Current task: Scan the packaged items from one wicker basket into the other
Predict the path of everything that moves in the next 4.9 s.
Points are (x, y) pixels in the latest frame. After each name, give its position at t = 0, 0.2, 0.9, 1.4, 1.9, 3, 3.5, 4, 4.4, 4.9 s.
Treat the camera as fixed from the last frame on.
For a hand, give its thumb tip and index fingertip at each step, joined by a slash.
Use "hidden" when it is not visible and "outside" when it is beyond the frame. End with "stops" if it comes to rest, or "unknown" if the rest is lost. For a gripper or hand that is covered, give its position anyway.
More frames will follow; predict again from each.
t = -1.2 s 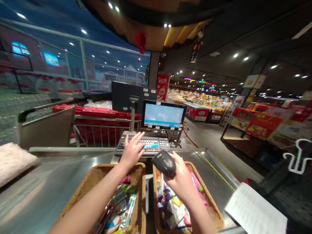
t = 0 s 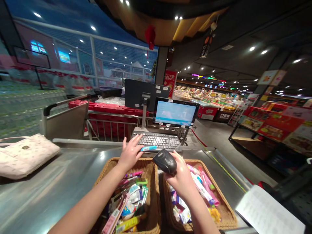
black handheld barcode scanner: (165, 161) (162, 163) (152, 170) (149, 175) (149, 177) (196, 166) (200, 165) (200, 163) (202, 167) (203, 168)
small bright blue pack: (149, 148) (145, 153) (139, 174) (142, 191) hidden hidden hidden hidden hidden hidden
left hand: (142, 150)/(144, 149) (138, 155)/(140, 153) (133, 176)/(136, 174) (131, 192)/(140, 188) (135, 208)/(144, 196) (179, 182)/(181, 169) (179, 178)/(181, 174) (196, 194)/(199, 195) (181, 184)/(191, 180) (191, 197)/(196, 191)
right hand: (170, 173)/(163, 159) (165, 174)/(160, 162) (155, 182)/(150, 168) (152, 187)/(147, 174) (151, 190)/(148, 176) (198, 177)/(195, 164) (203, 175)/(200, 161) (202, 173)/(198, 161) (204, 177)/(201, 163) (205, 179)/(204, 163)

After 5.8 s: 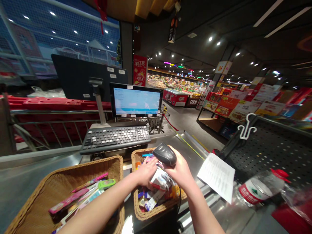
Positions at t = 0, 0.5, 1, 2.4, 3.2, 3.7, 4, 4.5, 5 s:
black handheld barcode scanner: (165, 155) (162, 155) (160, 154) (138, 160) (126, 166) (110, 173) (106, 176) (96, 183) (92, 187)
flat white card packet with red edge: (159, 177) (151, 165) (143, 153) (116, 135) (103, 142) (89, 159) (85, 171) (82, 192) (80, 205)
left hand: (153, 190)/(161, 166) (148, 175)/(152, 152) (140, 161)/(140, 145) (110, 146)/(108, 127) (96, 153)/(94, 134) (82, 171)/(80, 151) (77, 183)/(77, 163) (74, 206)/(77, 185) (66, 230)/(80, 192)
right hand: (166, 164)/(165, 150) (164, 165)/(164, 148) (161, 165)/(163, 148) (141, 171)/(139, 154) (130, 179)/(129, 158) (114, 185)/(110, 166) (109, 188)/(104, 171) (101, 196)/(96, 179) (97, 200)/(91, 186)

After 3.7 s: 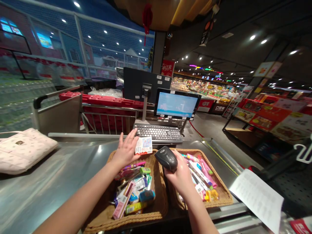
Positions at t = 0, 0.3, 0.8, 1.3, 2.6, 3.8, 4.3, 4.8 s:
black handheld barcode scanner: (166, 159) (162, 160) (153, 164) (150, 166) (199, 158) (219, 154) (222, 155) (223, 155)
flat white card packet with red edge: (143, 146) (140, 154) (134, 169) (131, 179) (127, 186) stops
slim white box with dark blue end: hidden hidden hidden hidden hidden (187, 168) (193, 175) (195, 155)
left hand: (140, 153)/(140, 138) (136, 161)/(136, 146) (132, 177)/(132, 163) (126, 193)/(131, 169) (182, 179)/(187, 164) (194, 186)/(193, 188) (196, 185)/(194, 182) (191, 158)/(191, 157)
right hand: (169, 168)/(166, 153) (165, 170)/(162, 156) (157, 174)/(153, 161) (154, 177)/(149, 165) (201, 168)/(199, 154) (221, 163)/(221, 151) (223, 164)/(224, 151) (225, 165)/(224, 151)

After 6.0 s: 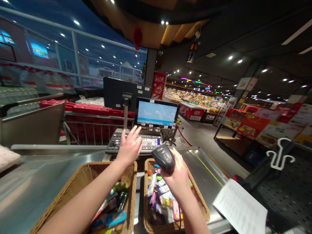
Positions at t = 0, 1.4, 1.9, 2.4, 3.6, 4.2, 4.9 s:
black handheld barcode scanner: (164, 159) (127, 164) (122, 172) (119, 175) (139, 177) (174, 173) (194, 170)
slim white box with dark blue end: (150, 142) (121, 148) (109, 174) (106, 185) hidden hidden hidden
left hand: (143, 143)/(142, 143) (106, 150)/(108, 150) (93, 177)/(95, 176) (91, 188)/(94, 185) (127, 189)/(135, 176) (158, 182)/(164, 171) (179, 181)/(183, 181)
right hand: (165, 168)/(163, 152) (128, 175)/(128, 162) (122, 185)/(122, 170) (120, 187)/(120, 171) (139, 191)/(141, 171) (175, 187)/(176, 167) (195, 181)/(196, 165)

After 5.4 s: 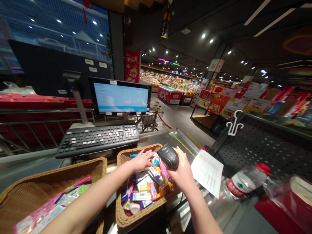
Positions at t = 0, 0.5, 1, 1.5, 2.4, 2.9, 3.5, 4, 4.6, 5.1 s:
black handheld barcode scanner: (168, 156) (168, 157) (167, 157) (167, 156) (165, 155) (164, 152) (147, 152) (123, 156) (95, 167) (69, 179)
long white and purple packet: hidden hidden hidden hidden (151, 175) (146, 159) (127, 136) (102, 135) (61, 146) (25, 161)
left hand: (150, 170)/(154, 168) (147, 174)/(148, 170) (137, 175)/(139, 175) (149, 188)/(149, 181) (144, 183)/(144, 181) (141, 156)/(143, 154) (116, 133)/(122, 127) (92, 133)/(98, 126) (56, 143)/(63, 132) (23, 156)/(34, 143)
right hand: (169, 167)/(170, 150) (170, 168)/(170, 151) (169, 168)/(170, 151) (168, 167)/(169, 151) (167, 165)/(167, 149) (165, 163)/(165, 148) (148, 163)/(148, 146) (127, 168)/(121, 150) (101, 181)/(90, 164) (74, 197)/(61, 179)

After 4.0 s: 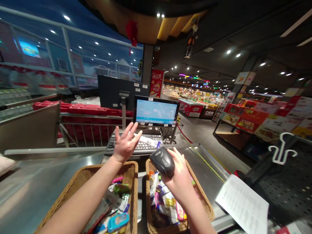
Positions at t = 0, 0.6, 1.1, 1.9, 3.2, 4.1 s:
black handheld barcode scanner: (162, 162) (143, 167) (129, 172) (121, 178) (126, 176) (174, 170)
long white and purple packet: (149, 141) (131, 145) (118, 150) (111, 160) (109, 182) (104, 183)
left hand: (139, 138)/(143, 133) (118, 143)/(124, 135) (102, 148)/(109, 140) (91, 160)/(99, 153) (97, 178)/(100, 179) (150, 176)/(150, 172)
right hand: (166, 173)/(161, 156) (147, 180)/(140, 163) (131, 186)/(124, 170) (125, 192)/(118, 174) (128, 189)/(123, 173) (174, 181)/(174, 165)

